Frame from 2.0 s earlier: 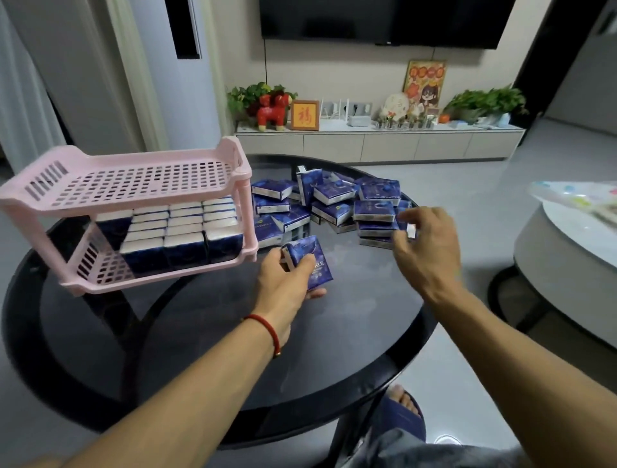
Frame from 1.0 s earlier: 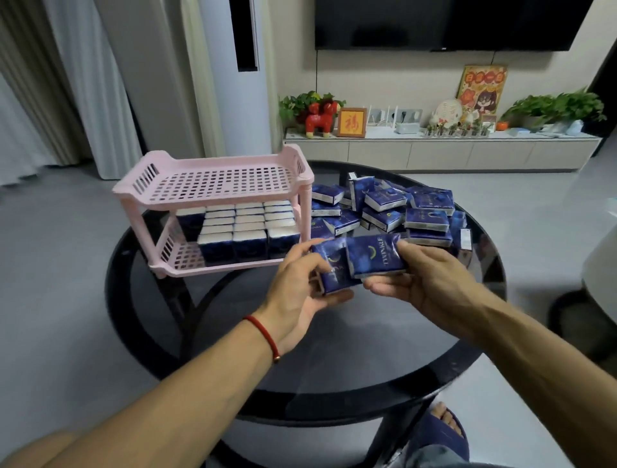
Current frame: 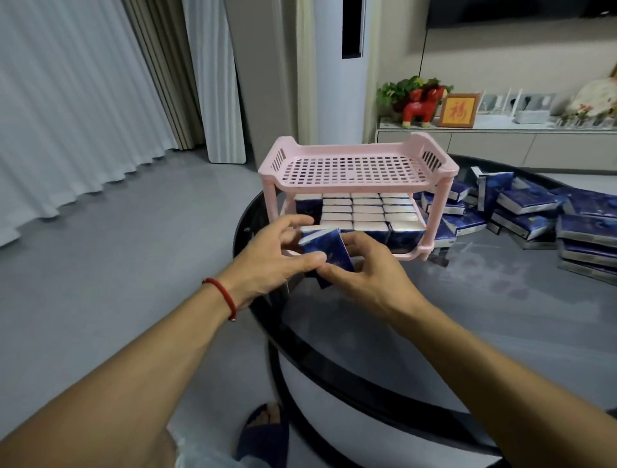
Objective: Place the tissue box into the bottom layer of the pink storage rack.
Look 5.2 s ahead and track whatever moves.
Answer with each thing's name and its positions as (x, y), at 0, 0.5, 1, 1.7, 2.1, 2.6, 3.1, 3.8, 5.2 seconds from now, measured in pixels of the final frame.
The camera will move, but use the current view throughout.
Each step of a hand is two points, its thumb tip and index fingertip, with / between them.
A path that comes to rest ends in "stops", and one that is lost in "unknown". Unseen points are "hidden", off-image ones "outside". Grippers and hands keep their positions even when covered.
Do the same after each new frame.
blue tissue pack: (318, 249) (304, 225) (311, 210) (311, 205) (312, 204) (311, 199) stops
blue tissue pack: (330, 254) (297, 239) (302, 231) (306, 224) (308, 223) (309, 218) (303, 221) (307, 217) (307, 217)
left hand: (321, 260)/(315, 225) (300, 248)/(297, 212) (294, 251)/(283, 224) (294, 256)/(282, 225) (297, 257)/(283, 228) (296, 257)/(282, 228) (297, 254)/(282, 222) (298, 257)/(283, 223) (462, 285)/(471, 269)
right hand: (318, 264)/(327, 243) (302, 243)/(309, 219) (305, 225)/(320, 209) (307, 230)/(318, 192) (317, 223)/(325, 198) (317, 219)/(331, 194) (309, 245)/(307, 223) (303, 244)/(311, 224) (577, 259)/(592, 244)

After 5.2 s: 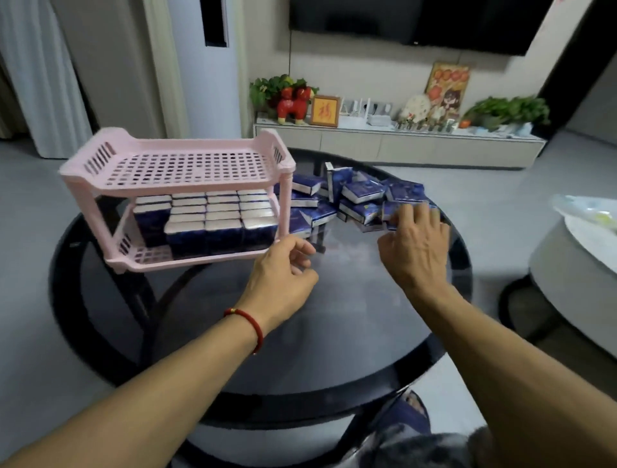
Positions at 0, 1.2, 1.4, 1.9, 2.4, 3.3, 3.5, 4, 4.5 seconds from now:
pink two-tier storage rack: (185, 198) (185, 198) (185, 198) (185, 198) (185, 198) (185, 198) (185, 198) (185, 198) (198, 194)
blue tissue pack: hidden (314, 258) (298, 252) (257, 258) (215, 267) (190, 268) (171, 258) (142, 223) (153, 221)
blue tissue pack: (397, 210) (397, 210) (392, 216) (319, 251) (246, 265) (204, 272) (180, 262) (133, 248) (149, 241)
left hand: (309, 273)/(314, 257) (309, 249)/(325, 246) (312, 235)/(311, 251) (250, 239)/(272, 246) (206, 249)/(225, 252) (204, 292)/(207, 251) (180, 284)/(178, 236) (120, 262)/(77, 231) (155, 253)/(125, 226)
right hand: (393, 237)/(401, 224) (393, 236)/(394, 205) (394, 238)/(393, 215) (332, 239)/(322, 250) (253, 268)/(233, 247) (217, 273)/(208, 237) (192, 264)/(195, 229) (148, 254)/(150, 226) (153, 250)/(170, 210)

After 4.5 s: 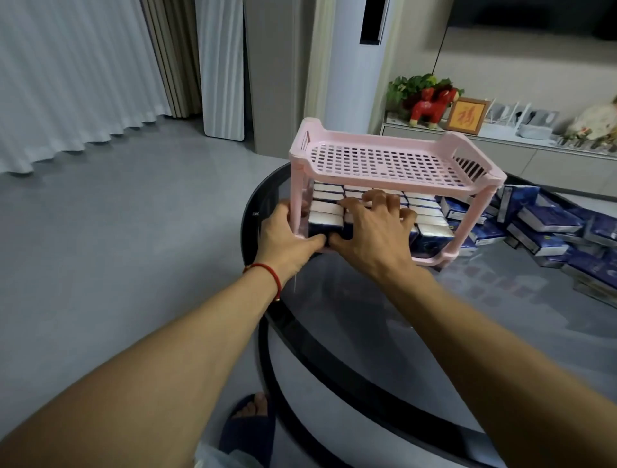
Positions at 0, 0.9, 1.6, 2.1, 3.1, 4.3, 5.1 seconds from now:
blue tissue pack: (325, 226) (325, 218) (324, 219) (340, 219) stops
blue tissue pack: (593, 269) (593, 269) (593, 269) (593, 269) (501, 300) (327, 228) (328, 227)
left hand: (329, 237)/(308, 207) (318, 238)/(303, 208) (328, 239)/(303, 204) (312, 225)/(285, 190) (511, 304)/(509, 264) (318, 236)/(333, 213) (331, 237)/(333, 208)
right hand: (326, 235)/(344, 200) (325, 249)/(327, 239) (336, 252)/(324, 241) (430, 274)/(431, 284) (547, 313)/(521, 287) (372, 262)/(362, 210) (372, 272)/(375, 206)

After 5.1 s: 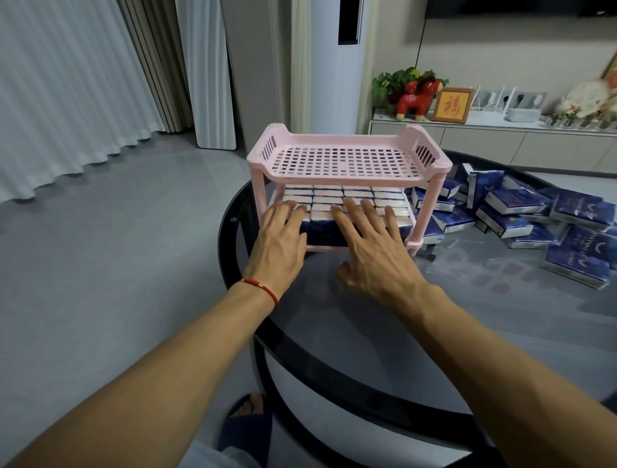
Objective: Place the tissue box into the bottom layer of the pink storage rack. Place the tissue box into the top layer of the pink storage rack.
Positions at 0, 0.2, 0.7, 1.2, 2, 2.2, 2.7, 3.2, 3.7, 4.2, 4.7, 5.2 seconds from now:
pink two-tier storage rack: (347, 190) (347, 190) (347, 190) (337, 194) (332, 196) stops
blue tissue pack: (297, 227) (295, 228) (289, 232) (282, 237) stops
blue tissue pack: (431, 232) (431, 232) hidden hidden (444, 236) (473, 244) (455, 273) (438, 268) (445, 266) (455, 283) (434, 290) (410, 178)
blue tissue pack: (504, 221) (504, 221) (504, 221) (504, 221) (504, 221) (504, 221) (504, 221) (492, 226) (506, 276) (460, 264) (434, 270) (392, 143)
left hand: (300, 235)/(300, 208) (311, 240)/(317, 203) (304, 242)/(311, 212) (271, 233)/(252, 204) (428, 288)/(445, 267) (450, 269)/(435, 240) (447, 269)/(432, 246) (434, 257)/(423, 247) (441, 258)/(450, 234) (461, 315)/(466, 243) (441, 317)/(438, 253) (416, 195)/(411, 132)
right hand: (340, 266)/(337, 203) (360, 258)/(372, 201) (374, 253)/(379, 207) (397, 261)/(415, 218) (435, 250)/(448, 245) (503, 233)/(483, 245) (511, 249)/(524, 227) (526, 221)/(518, 224) (530, 229)/(504, 249) (447, 252)/(456, 240) (435, 301)/(438, 261) (442, 235)/(444, 213)

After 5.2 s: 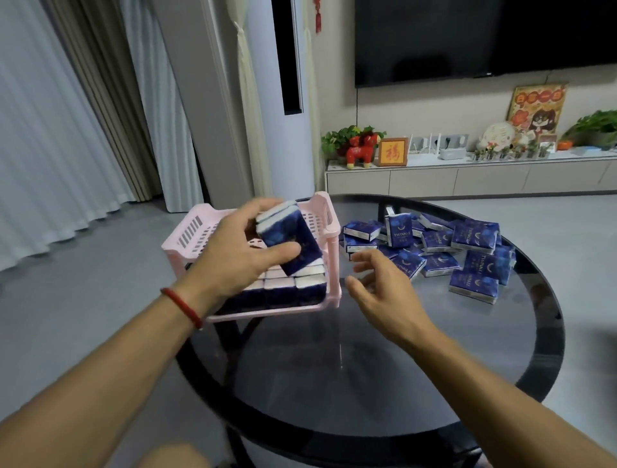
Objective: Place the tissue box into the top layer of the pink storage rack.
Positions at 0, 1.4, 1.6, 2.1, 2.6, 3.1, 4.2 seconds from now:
blue tissue pack: (292, 241) (299, 205) (300, 205) (299, 194) stops
blue tissue pack: (278, 216) (297, 186) stops
blue tissue pack: (408, 264) (408, 264) (408, 264) (402, 274) (401, 330) (394, 323) (374, 335)
blue tissue pack: (474, 285) (474, 285) (474, 285) (474, 285) (474, 285) (455, 299) (371, 314)
left hand: (300, 253)/(292, 207) (304, 222)/(299, 172) (303, 220)/(290, 164) (348, 244)/(351, 220) (392, 329)/(406, 322) (387, 327)/(386, 295) (373, 355)/(369, 309)
right hand: (347, 277)/(349, 258) (332, 271)/(330, 265) (340, 260)/(337, 267) (386, 279)/(393, 265) (391, 349)/(392, 307) (457, 308)/(452, 288) (375, 342)/(372, 306)

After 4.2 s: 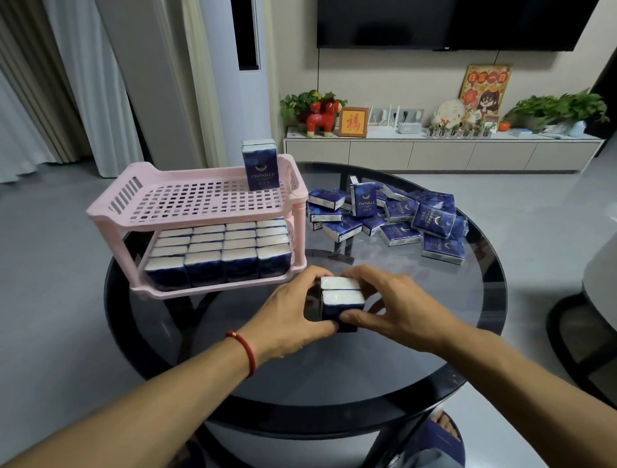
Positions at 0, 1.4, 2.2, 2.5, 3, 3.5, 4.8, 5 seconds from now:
blue tissue pack: (342, 305) (268, 178) (267, 173) (262, 175) stops
blue tissue pack: (340, 285) (264, 155) (262, 151) stops
blue tissue pack: (342, 229) (342, 229) (342, 229) (342, 229) (342, 229) (342, 229) (368, 273) (363, 277)
left hand: (341, 325)/(338, 280) (265, 193)/(266, 146) (272, 206)/(255, 145) (267, 203)/(255, 143) (264, 201)/(256, 141) (264, 205)/(245, 125) (361, 287)/(350, 275) (362, 288)/(363, 274)
right hand: (343, 312)/(341, 276) (310, 228)/(315, 205) (273, 188)/(267, 134) (276, 183)/(276, 144) (269, 183)/(268, 140) (268, 186)/(273, 135) (362, 289)/(372, 263) (356, 298)/(367, 268)

